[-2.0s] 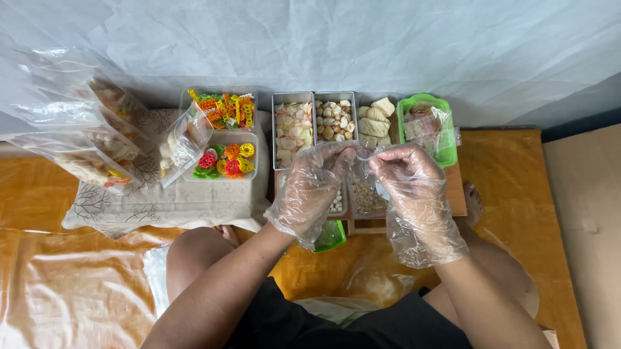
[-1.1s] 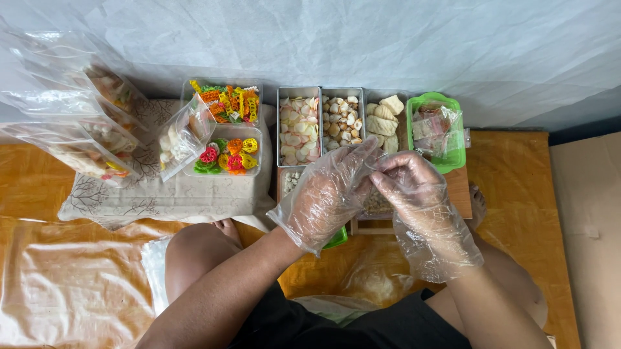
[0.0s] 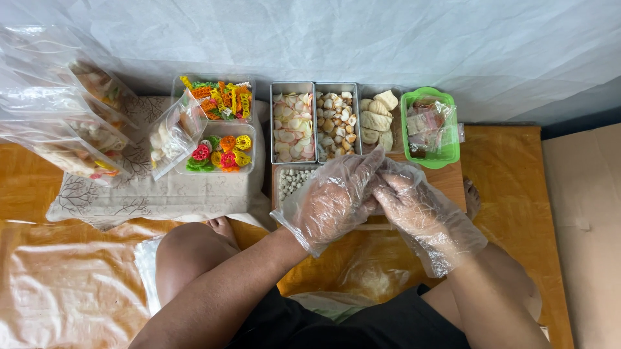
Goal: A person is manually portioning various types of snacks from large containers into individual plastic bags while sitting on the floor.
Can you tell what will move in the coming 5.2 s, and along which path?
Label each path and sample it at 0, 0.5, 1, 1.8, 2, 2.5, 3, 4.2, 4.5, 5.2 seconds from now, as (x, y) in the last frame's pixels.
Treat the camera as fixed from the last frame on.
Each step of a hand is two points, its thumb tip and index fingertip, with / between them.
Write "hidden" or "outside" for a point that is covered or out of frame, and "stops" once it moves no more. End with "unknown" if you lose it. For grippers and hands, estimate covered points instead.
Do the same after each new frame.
clear container lid with white label: hidden hidden (388, 180) (385, 169) (390, 156) (383, 149) stops
handful of yellow macaroni snacks: hidden hidden hidden hidden hidden hidden hidden hidden (401, 178) (386, 171)
left hand: (374, 199)/(380, 152) (381, 178)/(365, 165) (363, 238)/(367, 229) (372, 215)/(375, 201) (374, 199)/(373, 179) (375, 179)/(364, 171) (376, 177)/(368, 162) (377, 185)/(374, 160) stops
right hand: (372, 184)/(367, 182) (372, 178)/(370, 182) (424, 173)/(423, 166) (425, 186)/(426, 180) (416, 199)/(412, 194) (368, 176)/(369, 176) (369, 180)/(374, 179) (391, 179)/(387, 164) (399, 175)/(397, 163) (383, 169)/(386, 157)

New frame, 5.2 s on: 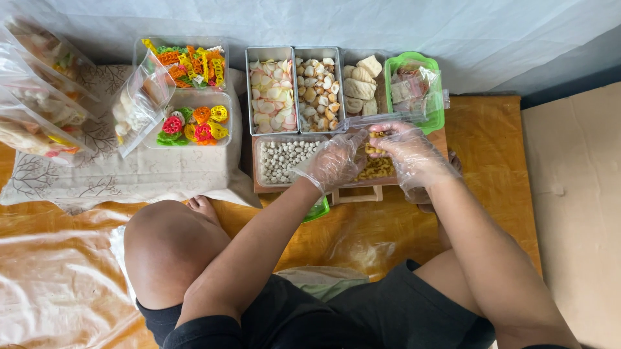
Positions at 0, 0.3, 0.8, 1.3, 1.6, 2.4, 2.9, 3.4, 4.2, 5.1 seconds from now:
right hand: (372, 141)/(375, 129) (372, 142)/(373, 131) (370, 146)/(373, 135) (371, 151)/(371, 139) (370, 154)/(367, 141) (370, 139)/(370, 130) (371, 138)/(371, 129) (375, 144)/(369, 135) stops

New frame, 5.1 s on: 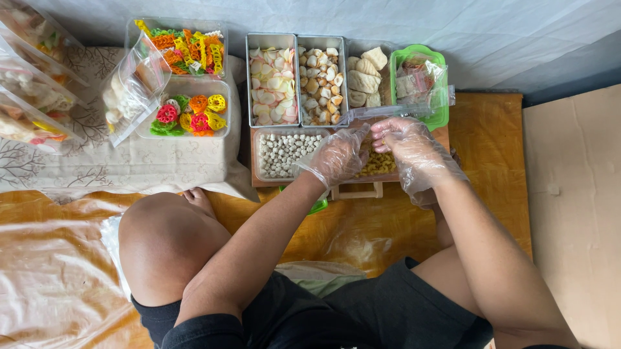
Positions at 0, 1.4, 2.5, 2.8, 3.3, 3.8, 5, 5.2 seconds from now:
right hand: (386, 140)/(374, 132) (358, 156)/(365, 151) (382, 144)/(381, 137) (383, 142)/(382, 134) (382, 143)/(380, 135) (381, 148)/(379, 135) (383, 140)/(378, 131) (384, 138)/(379, 131)

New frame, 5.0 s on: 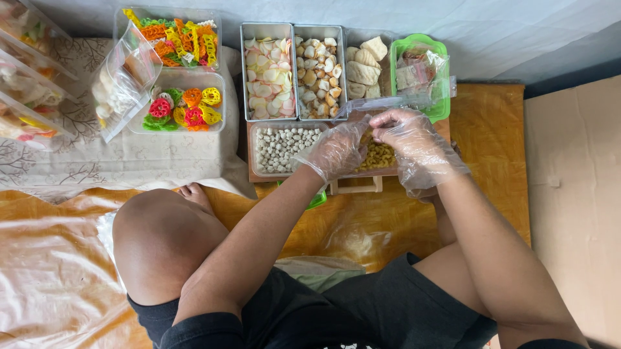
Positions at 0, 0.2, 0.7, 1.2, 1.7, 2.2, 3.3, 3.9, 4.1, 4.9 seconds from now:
small clear plastic bag: (365, 135) (366, 134) (372, 139) (388, 143) (390, 158) (380, 170) (351, 178) (331, 185) (328, 184) (325, 193)
left hand: (366, 151)/(365, 125) (365, 150)/(366, 125) (380, 148)/(371, 131) (397, 168)/(398, 136) (395, 182)/(398, 154) (357, 200)/(370, 171) (330, 182)/(328, 165) (305, 178)/(310, 173) (301, 177)/(308, 169) (300, 186)/(300, 182)
right hand: (380, 135)/(375, 125) (381, 132)/(376, 125) (370, 147)/(372, 145) (403, 153)/(400, 142) (407, 163)/(411, 159) (398, 164)/(401, 151) (376, 167)/(376, 165) (358, 166)/(359, 154) (355, 160)/(353, 154) (345, 162)/(345, 165)

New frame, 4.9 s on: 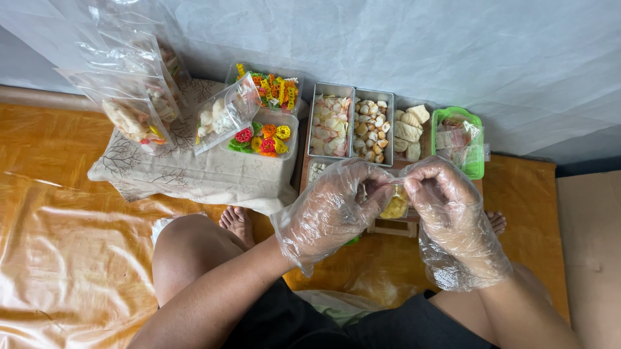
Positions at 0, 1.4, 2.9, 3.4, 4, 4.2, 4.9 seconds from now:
small clear plastic bag: (394, 201) (247, 90) (311, 116) hidden hidden hidden hidden
clear zip pouch of mixed snacks: (227, 114) (227, 114) (332, 139) (405, 149) (431, 174) (431, 177) (430, 195)
left hand: (383, 189)/(383, 187) (319, 184)/(319, 178) (147, 101)/(161, 104) (330, 127)/(327, 111) (423, 158)/(423, 146) (423, 155)/(425, 151) (427, 185)/(436, 174)
right hand: (408, 183)/(407, 186) (258, 92)/(266, 92) (345, 94)/(339, 93) (453, 149)/(458, 146) (497, 177)/(508, 174) (486, 194)/(493, 191) (461, 201)/(460, 188)

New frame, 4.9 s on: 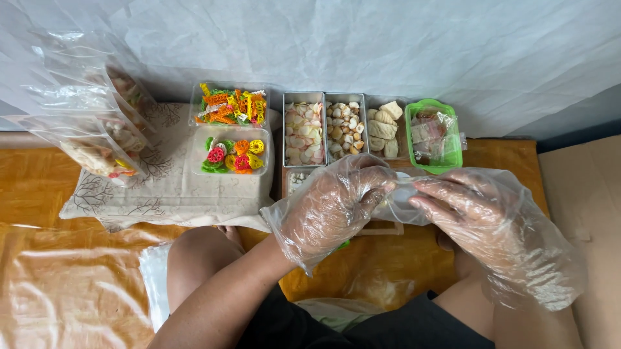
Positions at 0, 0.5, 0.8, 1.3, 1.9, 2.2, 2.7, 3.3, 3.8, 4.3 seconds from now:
clear zip pouch of mixed snacks: (400, 197) (395, 198) (396, 200) (394, 209) (388, 198) (386, 185) (394, 186) (391, 187) (387, 180) (391, 184)
left hand: (383, 193)/(389, 182) (380, 187)/(381, 181) (380, 187)/(380, 183) (384, 202)/(388, 198) (373, 181)/(375, 180) (355, 158)/(356, 156) (360, 170)/(359, 159) (360, 166)/(359, 164) (357, 164)/(357, 159) (364, 170)/(363, 158)
right hand: (424, 203)/(420, 191) (436, 218)/(411, 197) (429, 228)/(416, 202) (415, 230)/(389, 220) (426, 221)/(418, 187) (449, 196)/(456, 164) (451, 177)/(457, 179) (453, 176)/(461, 179) (439, 184)/(445, 178) (445, 175)/(456, 175)

